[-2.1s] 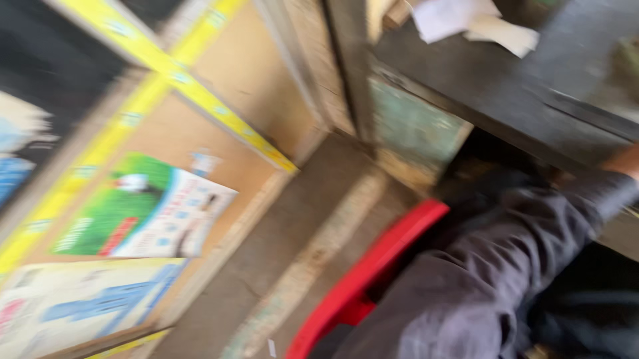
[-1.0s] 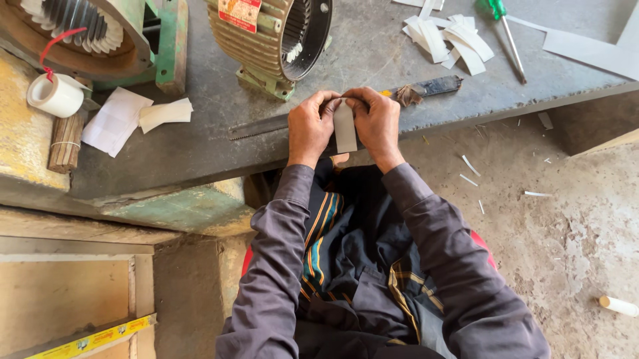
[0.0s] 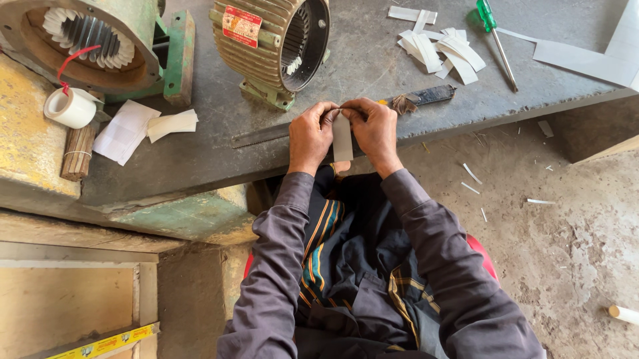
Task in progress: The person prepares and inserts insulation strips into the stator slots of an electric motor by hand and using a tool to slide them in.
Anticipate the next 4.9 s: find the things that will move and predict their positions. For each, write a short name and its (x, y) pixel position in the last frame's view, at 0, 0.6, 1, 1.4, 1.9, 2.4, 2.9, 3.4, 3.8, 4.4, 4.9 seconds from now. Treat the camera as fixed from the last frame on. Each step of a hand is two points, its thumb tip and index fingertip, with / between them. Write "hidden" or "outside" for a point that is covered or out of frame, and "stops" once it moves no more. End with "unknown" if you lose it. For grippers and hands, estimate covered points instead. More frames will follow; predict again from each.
white insulation strip: (342, 138) (342, 140) (342, 141) (342, 141) (341, 142) (343, 146) (343, 146) (343, 141) (339, 143) (346, 145) (340, 117)
left hand: (337, 109)/(335, 106) (338, 110)/(336, 109) (338, 112)/(338, 112) (336, 111)/(337, 112) (337, 112)/(339, 112) (336, 117)/(341, 118) (335, 115)/(340, 120) (334, 115)/(336, 117) (335, 121)/(338, 123) (337, 120)/(336, 122) (334, 123)/(332, 123)
right hand: (345, 109)/(346, 104) (345, 111)/(346, 106) (346, 113)/(347, 108) (347, 112)/(348, 109) (347, 114)/(346, 110) (351, 118)/(346, 117) (352, 117)/(348, 117) (355, 114)/(352, 114) (351, 121)/(349, 123) (354, 117)/(346, 116) (365, 120)/(362, 106)

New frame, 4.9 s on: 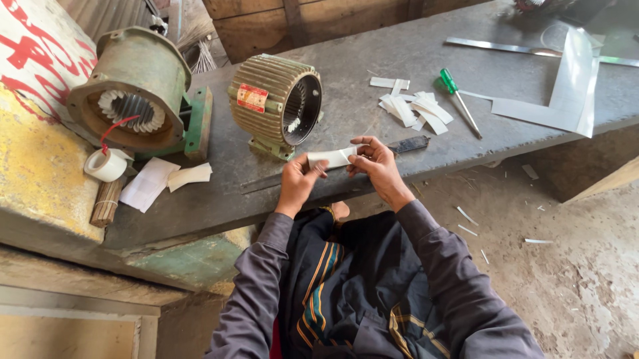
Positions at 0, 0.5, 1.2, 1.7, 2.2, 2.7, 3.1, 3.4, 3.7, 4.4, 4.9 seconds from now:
white insulation strip: (332, 158) (334, 180) stops
right hand: (352, 159)/(349, 148) (340, 161)/(338, 155) stops

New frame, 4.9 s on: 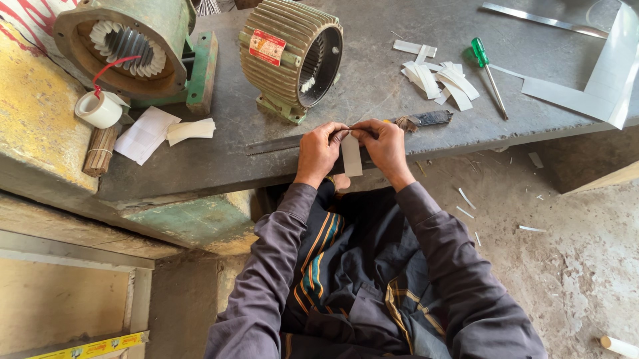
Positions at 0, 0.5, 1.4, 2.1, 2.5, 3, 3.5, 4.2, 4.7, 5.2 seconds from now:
white insulation strip: (351, 156) (351, 156) (350, 158) (348, 156) (350, 154) (349, 166) (322, 199) (237, 173) (241, 179) (241, 173)
hacksaw blade with wrapped handle: (380, 125) (380, 125) (380, 125) (380, 125) (380, 125) (380, 125) (380, 125) (380, 125) (380, 125) (302, 134)
left hand: (348, 130)/(346, 127) (348, 130)/(346, 127) (347, 132)/(346, 132) (345, 130)/(342, 130) (345, 130)/(342, 132) (340, 145)/(344, 146) (320, 187)/(322, 184) (259, 172)/(259, 168) (282, 195)/(263, 174) (281, 188)/(260, 172)
right hand: (354, 131)/(354, 126) (354, 130)/(356, 125) (358, 134)/(355, 129) (361, 129)/(359, 120) (358, 132)/(355, 130) (359, 145)/(356, 143) (335, 188)/(334, 186) (316, 162)/(313, 154) (275, 154)/(272, 143) (273, 155)/(263, 142)

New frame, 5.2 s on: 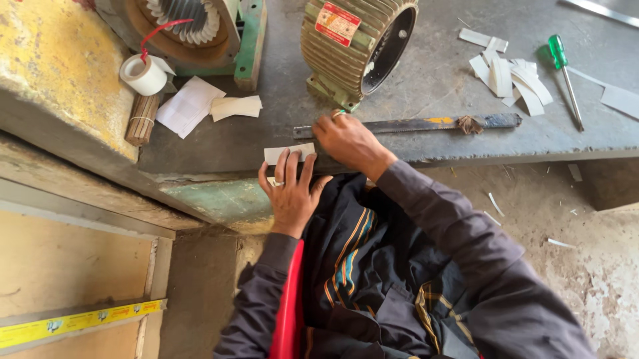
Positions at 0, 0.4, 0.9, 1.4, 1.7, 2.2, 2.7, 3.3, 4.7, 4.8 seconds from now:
white insulation strip: (290, 154) (301, 150) (308, 154) (315, 157) (319, 159) (270, 160) (266, 154) (272, 157) stops
hacksaw blade with wrapped handle: (411, 125) (476, 114) (502, 135) (534, 160) (557, 178) (312, 125) (319, 122) (305, 132) (302, 136) (301, 135)
left hand: (330, 175)/(311, 155) (354, 175)/(333, 155) unknown
right hand: (323, 138)/(314, 123) (332, 137)/(333, 127) (596, 287)/(616, 262) (541, 249)/(549, 221) (369, 170)/(352, 146) (283, 148)/(285, 140) (290, 144)/(288, 135) (289, 140)/(286, 128) (287, 145)/(285, 135) (286, 143)/(283, 133)

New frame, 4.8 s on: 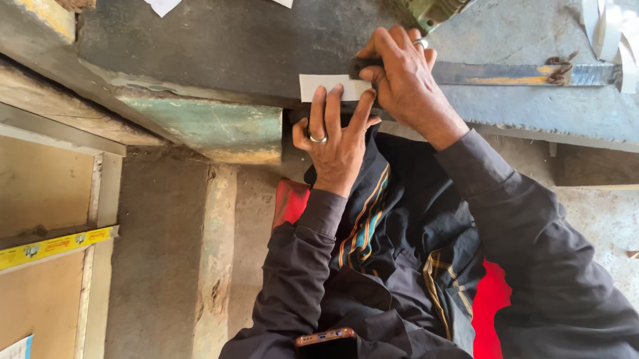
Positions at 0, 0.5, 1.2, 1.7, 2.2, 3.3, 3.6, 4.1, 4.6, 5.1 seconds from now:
white insulation strip: (333, 87) (336, 80) (334, 73) (339, 72) (339, 69) (341, 77) (386, 88) (418, 123) (363, 130) (322, 106)
hacksaw blade with wrapped handle: (483, 75) (504, 72) (521, 71) (515, 67) (509, 69) (545, 80) (574, 81) stops
left hand: (378, 112)/(369, 92) (376, 111)/(367, 80) (350, 53)/(357, 37) (347, 49)/(349, 32) (351, 47)/(340, 28) (379, 123)/(372, 93) (397, 100)/(400, 90) (415, 168)/(423, 130) (392, 99)/(403, 72) (359, 74)/(343, 67)
right hand: (365, 70)/(366, 54) (365, 52)/(366, 32) (374, 64)/(375, 49) (376, 64)/(374, 49) (378, 68)/(374, 52) (405, 49)/(407, 42) (432, 39)/(437, 29) (430, 95)/(405, 96) (383, 103)/(362, 114) (417, 88)/(416, 67)

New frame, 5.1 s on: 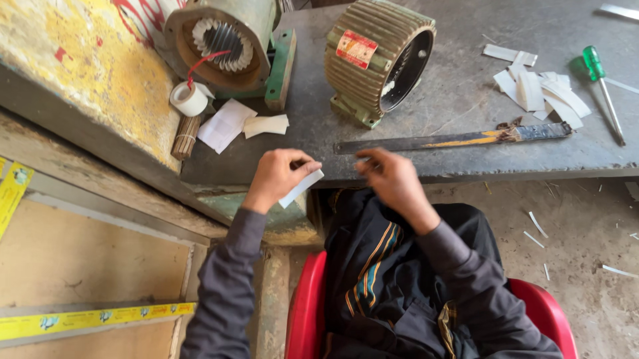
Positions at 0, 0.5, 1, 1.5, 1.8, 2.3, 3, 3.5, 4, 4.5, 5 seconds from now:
white insulation strip: (302, 187) (314, 164) (310, 165) (314, 160) (317, 158) (317, 161) (314, 157) (315, 159) (295, 160) stops
hacksaw blade with wrapped handle: (452, 141) (452, 140) (426, 145) (413, 142) (406, 140) (398, 137) (400, 134) (406, 140) (401, 137) (404, 135) (403, 141)
left hand: (319, 166)/(312, 163) (324, 155)/(312, 146) (323, 155)/(309, 133) (326, 151)/(309, 125) (327, 148)/(310, 122) (325, 150)/(308, 122) (315, 151)/(310, 142) (314, 158)/(306, 149) (337, 176)/(317, 160) stops
right hand: (357, 167)/(357, 154) (347, 155)/(348, 135) (327, 158)/(325, 151) (329, 154)/(321, 148) (332, 154)/(320, 147) (326, 151)/(321, 146) (323, 150)/(319, 144) (325, 155)/(324, 142) (324, 148)/(323, 137) (325, 140)/(322, 129) (322, 154)/(321, 144)

